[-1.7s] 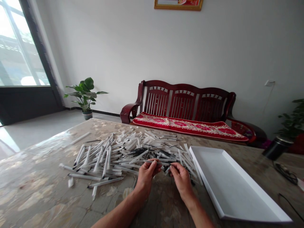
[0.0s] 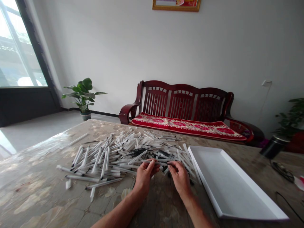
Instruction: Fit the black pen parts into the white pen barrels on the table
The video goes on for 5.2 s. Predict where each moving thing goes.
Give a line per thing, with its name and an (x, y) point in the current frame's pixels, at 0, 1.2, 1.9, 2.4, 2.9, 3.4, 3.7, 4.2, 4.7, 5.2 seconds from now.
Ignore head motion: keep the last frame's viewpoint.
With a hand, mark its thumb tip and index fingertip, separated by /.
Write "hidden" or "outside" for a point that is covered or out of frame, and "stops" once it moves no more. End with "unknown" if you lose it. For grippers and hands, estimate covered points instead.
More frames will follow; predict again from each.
left hand: (156, 161)/(155, 161) (122, 154)/(124, 143) (111, 161)/(111, 154) (129, 146)/(129, 149) (157, 157)/(155, 156) (156, 158)/(154, 159) (156, 159)/(154, 159) (157, 159)/(155, 159) (157, 159)/(155, 159) (154, 157)/(151, 158)
right hand: (169, 165)/(168, 164) (181, 163)/(179, 159) (179, 164)/(176, 161) (175, 164)/(173, 161) (171, 163)/(169, 173) (170, 166)/(167, 169) (170, 166)/(168, 166) (171, 163)/(169, 167) (171, 164)/(169, 170) (174, 165)/(173, 162)

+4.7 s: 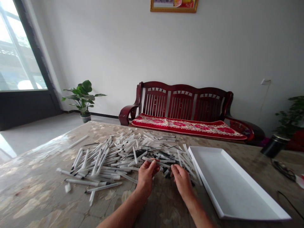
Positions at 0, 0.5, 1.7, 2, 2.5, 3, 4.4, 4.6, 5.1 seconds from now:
white pen barrel with black tip: (159, 163) (161, 162) (168, 171) (168, 172) (160, 165) hidden hidden hidden hidden
left hand: (157, 161)/(155, 160) (153, 158)/(151, 159) (169, 174)/(170, 179) (169, 171)/(170, 179) (166, 166)/(163, 171) (136, 153)/(137, 150) (160, 171)/(162, 168) (161, 173)/(163, 170) (158, 171)/(159, 170)
right hand: (171, 165)/(169, 171) (175, 166)/(173, 163) (172, 164)/(169, 168) (178, 161)/(174, 164) (166, 171)/(164, 164) (169, 215)/(164, 213) (168, 167)/(168, 176) (166, 168)/(168, 175) (166, 167)/(166, 172)

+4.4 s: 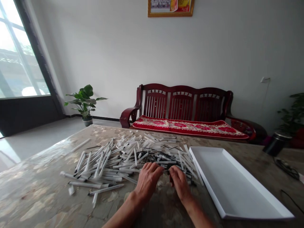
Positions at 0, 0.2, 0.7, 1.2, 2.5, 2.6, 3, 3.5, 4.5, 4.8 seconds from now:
white pen barrel: (128, 179) (128, 179) (128, 179) (128, 179) (128, 179) (128, 179) (128, 179) (128, 179) (141, 166) (144, 164)
left hand: (162, 172)/(164, 169) (163, 174)/(165, 171) (160, 172)/(161, 171) (161, 172)/(161, 171) (159, 170)/(160, 169) (159, 170)/(160, 170) (159, 169)/(159, 169) (156, 166)/(157, 164) (131, 180)/(133, 179) (144, 167)/(144, 169)
right hand: (170, 167)/(170, 176) (168, 169)/(169, 176) (167, 167)/(167, 173) (168, 168)/(167, 171) (172, 168)/(170, 165) (172, 167)/(169, 165) (172, 166)/(171, 167) (189, 161)/(189, 159) (177, 168)/(174, 166) (175, 168)/(172, 166)

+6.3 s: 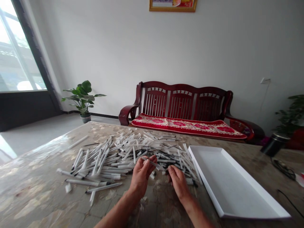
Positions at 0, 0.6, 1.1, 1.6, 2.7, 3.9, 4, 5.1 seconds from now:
left hand: (150, 159)/(147, 160) (150, 160)/(146, 161) (151, 160)/(147, 162) (151, 160)/(147, 162) (148, 159)/(145, 162) (133, 158)/(134, 158) (130, 159)/(130, 159) (128, 173)/(132, 171)
right hand: (168, 166)/(166, 176) (167, 167)/(164, 171) (168, 166)/(166, 171) (167, 166)/(166, 166) (172, 166)/(171, 162) (178, 166)/(174, 164) (178, 167)/(174, 164) (174, 168)/(170, 167)

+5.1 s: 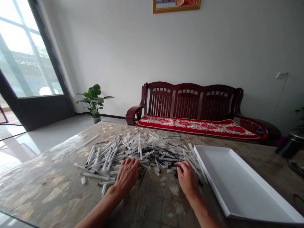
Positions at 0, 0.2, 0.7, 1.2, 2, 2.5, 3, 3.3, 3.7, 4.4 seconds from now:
white pen barrel with black tip: hidden hidden hidden (168, 169) (168, 169) (168, 168) (168, 166) (168, 160) (156, 161) (153, 160)
left hand: (135, 170)/(139, 168) (138, 170)/(143, 168) (159, 169)/(162, 169) (165, 171)/(166, 170) (166, 171)/(167, 169) (166, 171)/(167, 169) (164, 170)/(167, 169) (160, 164)/(163, 161) (151, 153)/(150, 153) (155, 156)/(154, 158)
right hand: (179, 167)/(175, 165) (178, 168)/(173, 166) (171, 165)/(170, 173) (171, 166)/(171, 173) (173, 166)/(172, 173) (172, 166)/(172, 169) (174, 166)/(172, 167) (178, 164)/(176, 163) (172, 166)/(165, 168) (167, 171)/(165, 174)

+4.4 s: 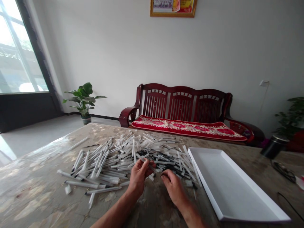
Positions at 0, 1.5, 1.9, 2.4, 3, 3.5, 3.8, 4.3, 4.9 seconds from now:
white pen barrel with black tip: (147, 163) (153, 168) (162, 166) (170, 168) (177, 163) (166, 165) hidden hidden hidden
left hand: (150, 160)/(148, 162) (157, 166)/(155, 166) (153, 162)/(152, 163) (158, 169)/(157, 168) (156, 167)/(154, 158) (157, 169)/(158, 167) (131, 154)/(132, 151) (122, 156)/(124, 155) (118, 174)/(123, 174)
right hand: (162, 175)/(159, 178) (167, 171)/(163, 171) (177, 168)/(174, 166) (185, 164)/(182, 164) (192, 162)/(189, 163) (177, 164)/(173, 164) (170, 166)/(170, 168) (175, 165)/(171, 170) (173, 165)/(168, 168)

